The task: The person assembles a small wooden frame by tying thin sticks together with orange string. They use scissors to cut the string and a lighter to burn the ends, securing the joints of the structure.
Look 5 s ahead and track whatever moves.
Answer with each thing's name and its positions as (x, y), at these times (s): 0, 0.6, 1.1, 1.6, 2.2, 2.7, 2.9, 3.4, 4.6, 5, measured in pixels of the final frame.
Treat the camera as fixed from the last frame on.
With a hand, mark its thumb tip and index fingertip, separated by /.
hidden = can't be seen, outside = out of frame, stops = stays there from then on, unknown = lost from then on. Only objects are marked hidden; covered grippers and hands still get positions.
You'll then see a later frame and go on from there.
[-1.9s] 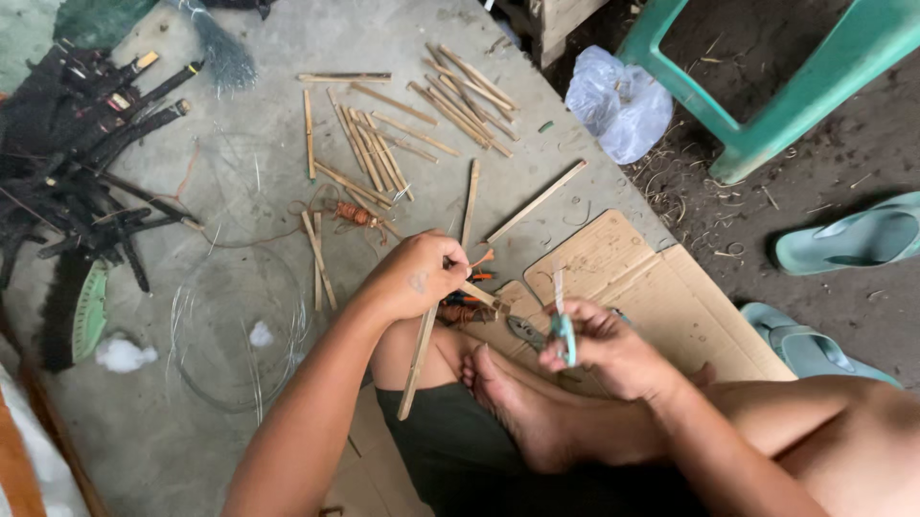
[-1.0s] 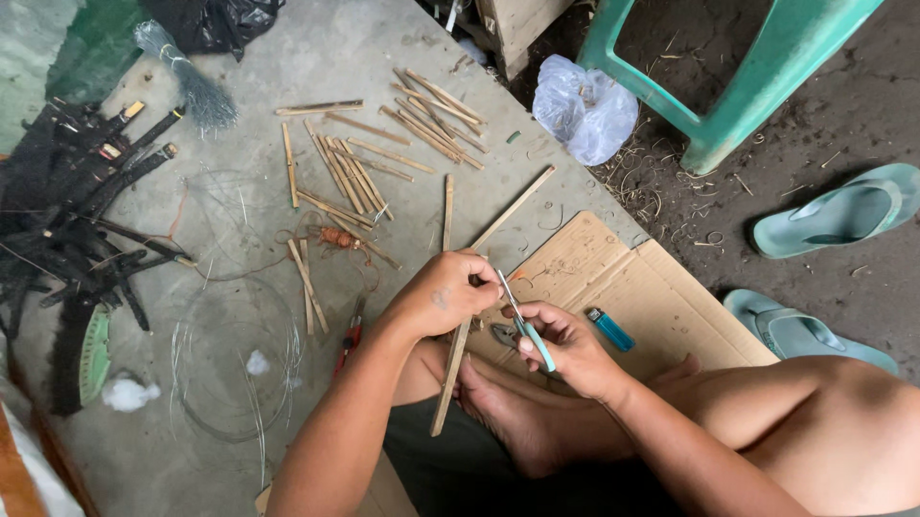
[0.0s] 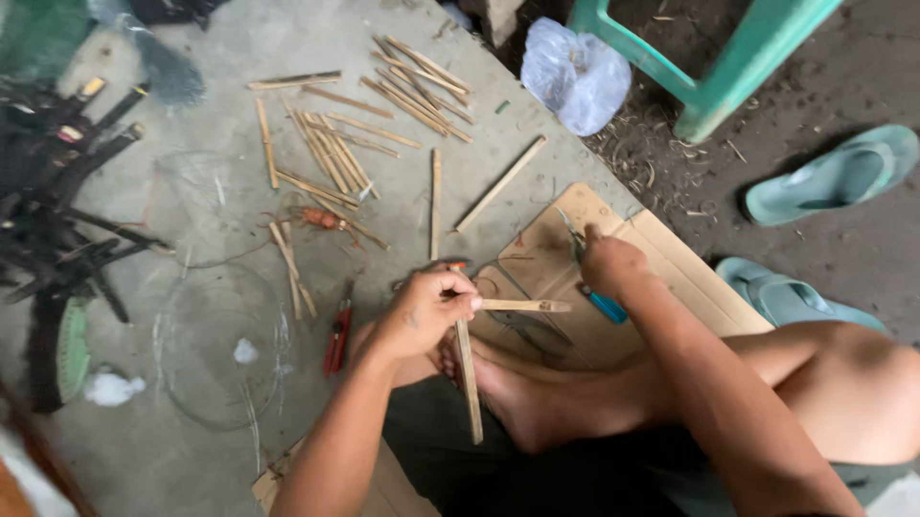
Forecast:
blue lighter: (604, 304) (604, 304) (604, 304) (604, 304) (611, 315) (584, 267) (592, 274) (582, 270) (572, 271) (570, 271)
two crossed sticks tied with orange string: (466, 323) (492, 371) (496, 379) (489, 376) (476, 330) (491, 301) (506, 300) (514, 298) (507, 299) (506, 300)
left hand: (483, 301)/(481, 302) (516, 335)/(510, 332) (512, 347)/(517, 337) (502, 329)/(497, 321) (492, 284)/(490, 282) (519, 266)/(516, 263) (542, 269)/(538, 264) (551, 267)/(548, 261) (543, 268)/(540, 262) (542, 266)/(538, 261)
right hand: (589, 250)/(592, 238) (525, 331)/(521, 334) (520, 331)/(522, 331) (515, 317)/(519, 316) (608, 325)/(623, 313) (583, 272)/(579, 261) (603, 246)/(574, 271) (595, 245)/(573, 272) (581, 245)/(567, 272) (579, 248)/(565, 274)

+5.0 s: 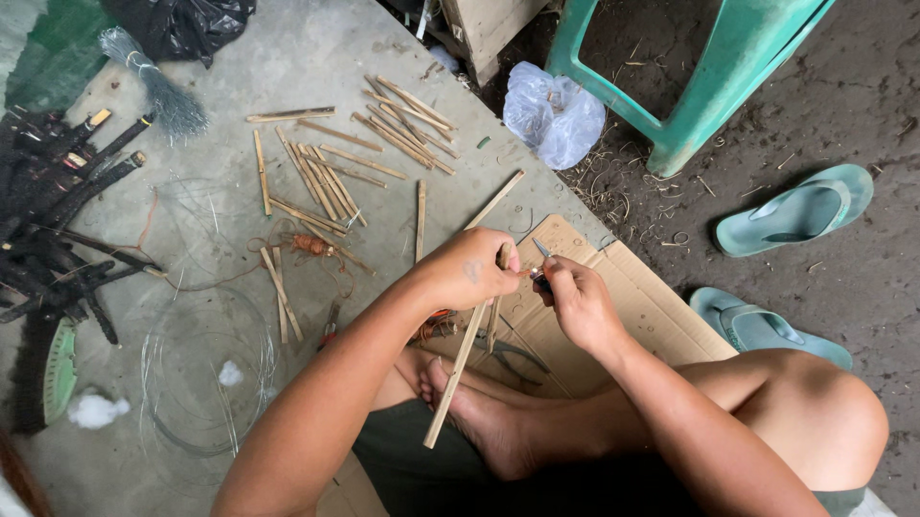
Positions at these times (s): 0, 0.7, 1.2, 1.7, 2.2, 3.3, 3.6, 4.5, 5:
blue lighter: (542, 284) (541, 284) (541, 284) (542, 284) (539, 285) (538, 286) (541, 285) (597, 264) (586, 283)
two crossed sticks tied with orange string: (479, 313) (478, 315) (479, 315) (478, 317) (475, 317) (475, 317) (474, 319) (483, 323) (482, 333)
left hand: (514, 280)/(511, 274) (514, 281)/(510, 276) (515, 284)/(511, 276) (515, 285)/(510, 276) (512, 283)/(507, 276) (512, 283)/(507, 273) (508, 285)/(505, 278) (498, 317)/(488, 258) (481, 314)/(488, 277)
right hand: (552, 261)/(541, 287) (552, 261)/(541, 288) (552, 262)/(541, 289) (552, 263)/(539, 285) (547, 263)/(536, 287) (546, 263)/(538, 291) (553, 263)/(541, 287) (622, 230)/(585, 252) (599, 246)/(568, 271)

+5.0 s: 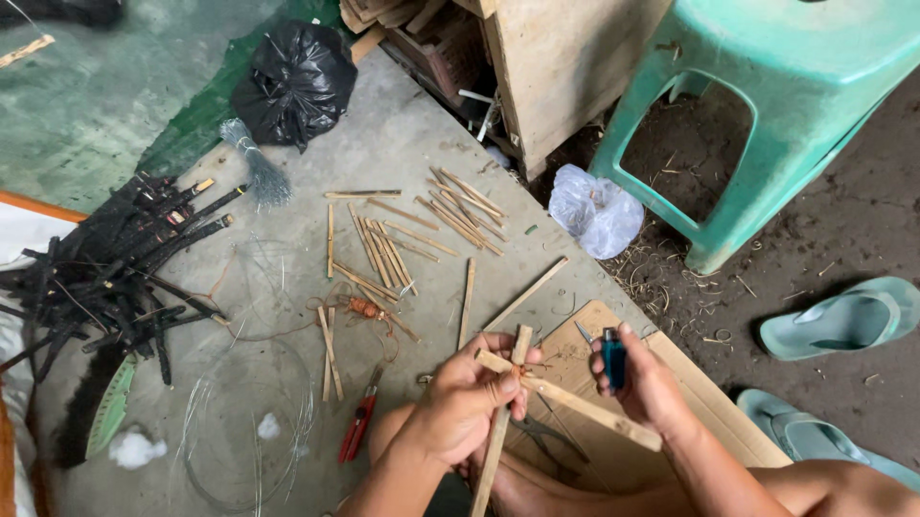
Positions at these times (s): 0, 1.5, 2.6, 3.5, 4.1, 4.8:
blue lighter: (612, 359) (587, 418) stops
two crossed sticks tied with orange string: (515, 393) (507, 364) (542, 329) (459, 334) (428, 330) (438, 331)
long flat wooden stick: (525, 285) (525, 285) (525, 285) (525, 285) (562, 299) (563, 306)
left hand: (514, 376)/(521, 344) (502, 357)/(509, 371) (540, 364)/(551, 375) (455, 363)/(472, 362) (424, 360)/(443, 349) (441, 355)/(450, 342)
right hand: (625, 325)/(596, 347) (619, 351)/(596, 364) (595, 360)/(590, 381) (563, 298)/(548, 313) (584, 300)/(585, 304) (598, 301)/(598, 300)

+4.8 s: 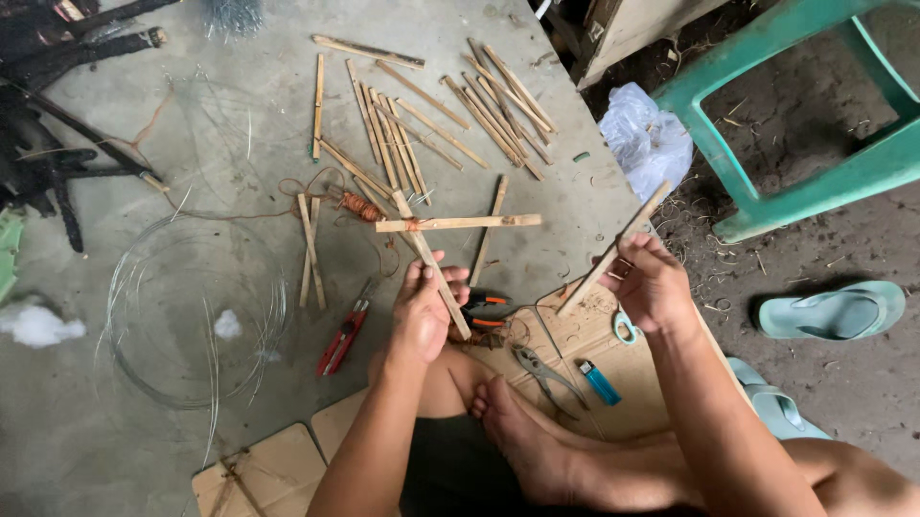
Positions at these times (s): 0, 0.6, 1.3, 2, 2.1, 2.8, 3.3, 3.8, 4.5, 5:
two crossed sticks tied with orange string: (427, 238) (498, 262) (498, 254) (501, 254) (501, 253) (499, 254) (522, 258) (581, 217) (561, 217) (555, 218)
long flat wooden stick: (614, 250) (581, 304) (598, 296) (596, 298) (595, 297) (589, 296) (597, 330) (613, 297) (567, 302) (564, 301)
left hand: (429, 270)/(439, 255) (510, 293)/(520, 283) (507, 287)/(520, 277) (512, 288)/(523, 279) (512, 288)/(524, 278) (508, 288)/(522, 279) (517, 292)/(536, 287) (524, 292)/(521, 269) (500, 282)/(497, 280) (500, 290)/(497, 282)
right hand: (625, 243)/(625, 241) (574, 290)/(575, 287) (592, 282)/(593, 278) (580, 298)/(587, 274) (578, 300)/(584, 275) (572, 298)/(581, 275) (643, 272)/(640, 261) (676, 284)/(672, 280) (637, 301)/(624, 293) (625, 300)/(613, 288)

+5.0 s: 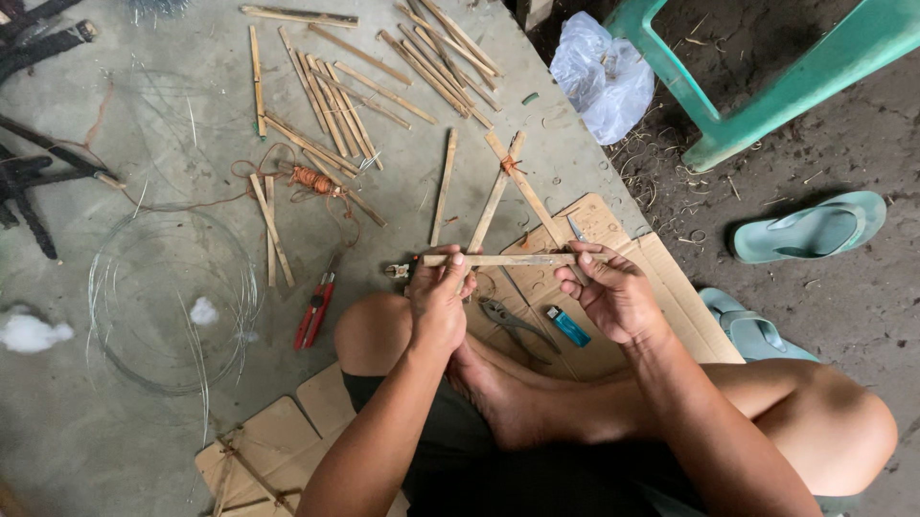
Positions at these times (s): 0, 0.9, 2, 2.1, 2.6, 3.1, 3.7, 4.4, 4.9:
two crossed sticks tied with orange string: (507, 181) (497, 181) (499, 175) (499, 175) (490, 177) (490, 173) (494, 170) stops
left hand: (458, 258)/(456, 251) (441, 258)/(444, 257) (438, 258)/(433, 233) (439, 267)/(432, 238) (450, 264)/(431, 242) (452, 271)/(435, 262) (452, 266)/(432, 249) (458, 266)/(439, 257) (458, 269)/(434, 249)
right hand: (585, 257)/(573, 246) (595, 249)/(567, 246) (588, 254)/(577, 242) (587, 254)/(576, 242) (605, 248)/(573, 242) (593, 254)/(576, 242) (590, 252)/(574, 240) (593, 249)/(579, 244) (594, 245)/(592, 227)

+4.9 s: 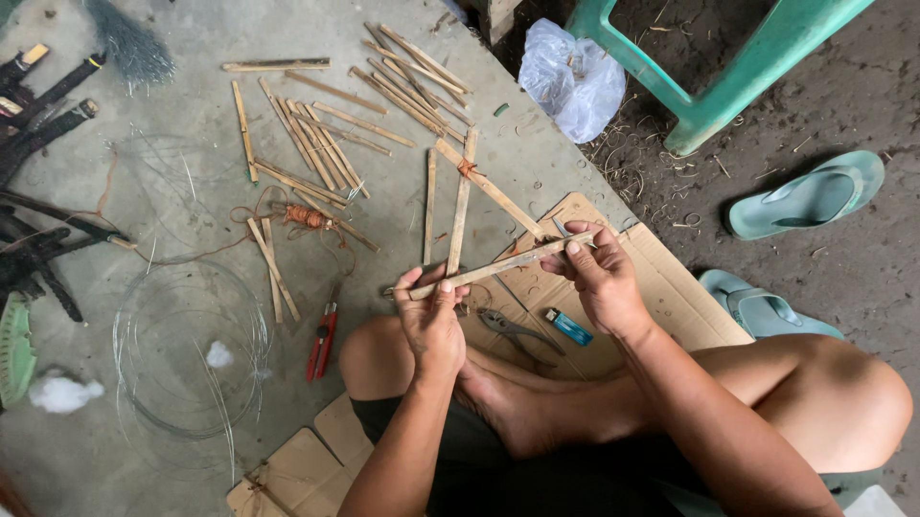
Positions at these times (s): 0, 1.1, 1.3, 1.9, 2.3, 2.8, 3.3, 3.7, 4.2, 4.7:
two crossed sticks tied with orange string: (469, 182) (465, 178) (463, 192) (464, 221) (464, 218) (459, 212) (456, 209) (464, 213) (493, 225) (470, 228)
long flat wooden stick: (505, 264) (501, 265) (525, 255) (528, 274) (532, 266) (530, 264) (530, 259) (535, 270) (535, 295) (530, 302)
left hand: (445, 285)/(421, 269) (441, 284)/(400, 259) (457, 288)/(446, 263) (485, 311)/(483, 290) (487, 311)/(489, 281) (484, 307)/(485, 276) (477, 305)/(482, 272) (476, 313)/(485, 274) (467, 323)/(478, 278) (461, 327)/(470, 277)
right hand: (574, 244)/(571, 227) (575, 242)/(571, 224) (575, 228)/(573, 212) (580, 228)/(570, 213) (580, 227)/(570, 210) (580, 226)/(568, 210) (590, 233)/(567, 204) (601, 223)/(577, 209) (596, 242)/(579, 231) (587, 259)/(574, 250)

